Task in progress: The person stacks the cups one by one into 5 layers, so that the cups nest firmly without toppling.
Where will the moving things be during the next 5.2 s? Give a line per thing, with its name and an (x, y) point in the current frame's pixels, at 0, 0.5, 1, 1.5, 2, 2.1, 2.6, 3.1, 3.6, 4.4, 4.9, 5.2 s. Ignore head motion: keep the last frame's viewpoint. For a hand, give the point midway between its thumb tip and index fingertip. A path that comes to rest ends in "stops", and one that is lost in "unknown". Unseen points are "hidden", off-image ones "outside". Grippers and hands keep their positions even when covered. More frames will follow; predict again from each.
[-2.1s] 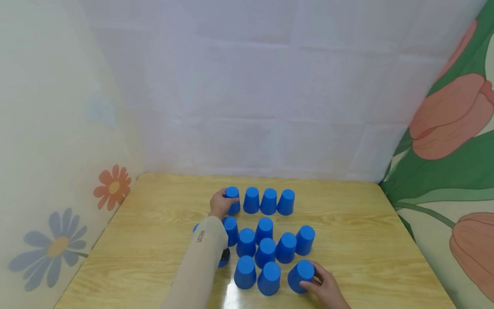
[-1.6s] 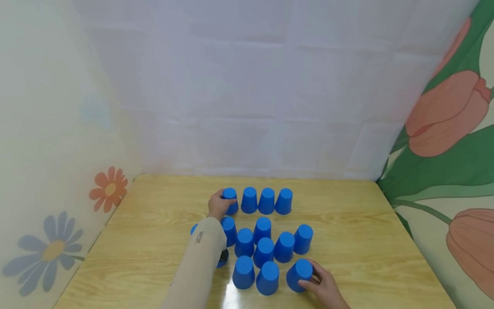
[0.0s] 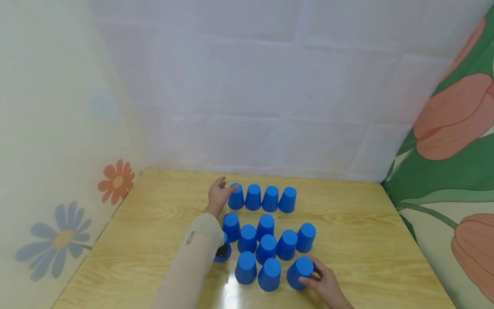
blue plastic cup: (300, 273) (305, 264) (311, 249) (317, 223) (320, 210) (321, 208) (317, 203) (313, 203) (308, 204) stops
left hand: (216, 180) (223, 174) (234, 185) (250, 212) (258, 231) (261, 236) (267, 252) (269, 257) (267, 260) (265, 265) (262, 270) (261, 271)
right hand: (282, 262) (288, 253) (294, 239) (301, 216) (305, 204) (305, 202) (300, 196) (297, 196) (291, 196) (291, 198) (294, 196) (293, 195)

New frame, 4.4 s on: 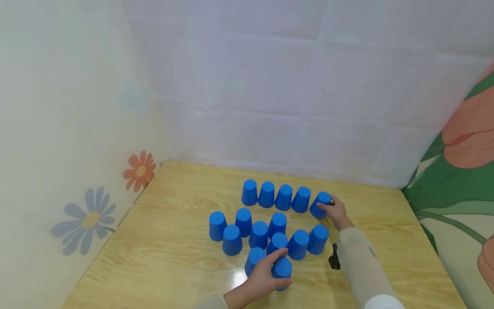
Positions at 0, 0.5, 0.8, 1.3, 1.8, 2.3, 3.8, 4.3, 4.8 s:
blue plastic cup: (282, 274) (282, 274) (281, 275) (284, 275) (286, 269) (284, 250) (269, 192) (270, 182) (274, 179)
left hand: (275, 261) (272, 265) (271, 266) (273, 265) (275, 257) (274, 239) (258, 182) (258, 172) (262, 170)
right hand: (304, 198) (307, 196) (307, 195) (309, 196) (312, 198) (314, 203) (316, 225) (307, 230) (301, 230)

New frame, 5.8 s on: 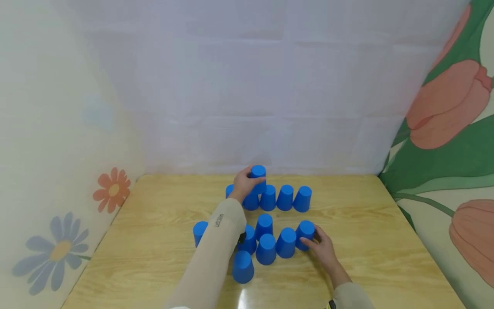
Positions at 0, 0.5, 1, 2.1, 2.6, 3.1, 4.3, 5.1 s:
blue plastic cup: (305, 235) (305, 235) (305, 235) (303, 224) (299, 207) (295, 191) (283, 180) (280, 179)
left hand: (245, 171) (245, 170) (242, 168) (222, 183) (225, 205) (227, 234) (229, 256) (229, 259)
right hand: (287, 227) (287, 227) (287, 227) (285, 216) (282, 200) (277, 185) (267, 175) unknown

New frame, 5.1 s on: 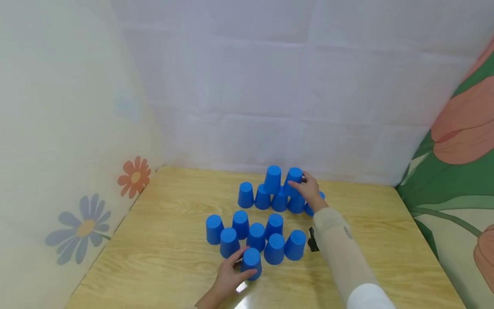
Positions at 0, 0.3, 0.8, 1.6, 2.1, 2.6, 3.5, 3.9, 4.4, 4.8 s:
blue plastic cup: (252, 264) (251, 265) (251, 265) (248, 261) (248, 257) (254, 240) (261, 213) (262, 200) (261, 191) (259, 184)
left hand: (238, 253) (238, 254) (238, 254) (236, 250) (235, 245) (238, 229) (248, 203) (250, 191) (248, 181) (245, 175)

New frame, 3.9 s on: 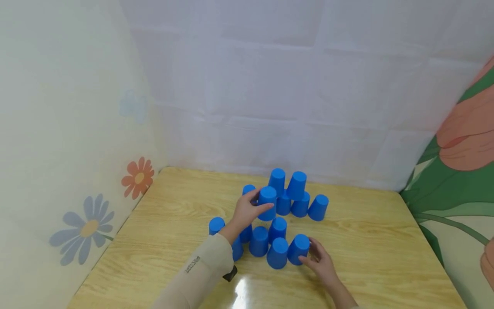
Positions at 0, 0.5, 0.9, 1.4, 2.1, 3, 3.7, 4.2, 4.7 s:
blue plastic cup: (266, 203) (265, 194) (263, 187) (258, 180) stops
blue plastic cup: (299, 250) (299, 249) (298, 249) (299, 249) (299, 248) (299, 249) (302, 243) (307, 232) (314, 215)
left hand: (254, 194) (252, 184) (248, 178) (243, 172) (243, 173) (240, 173) (235, 176) (229, 191) (217, 200)

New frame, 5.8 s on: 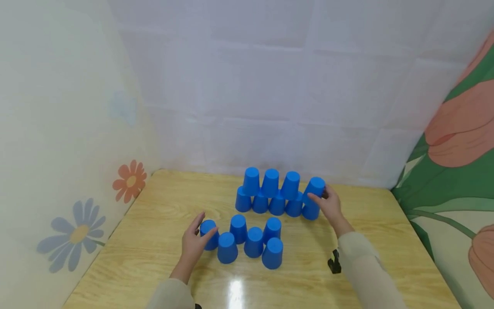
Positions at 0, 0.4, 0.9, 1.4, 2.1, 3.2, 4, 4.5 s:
blue plastic cup: (209, 234) (209, 234) (209, 235) (209, 235) (209, 234) (203, 217) (205, 196) (209, 187)

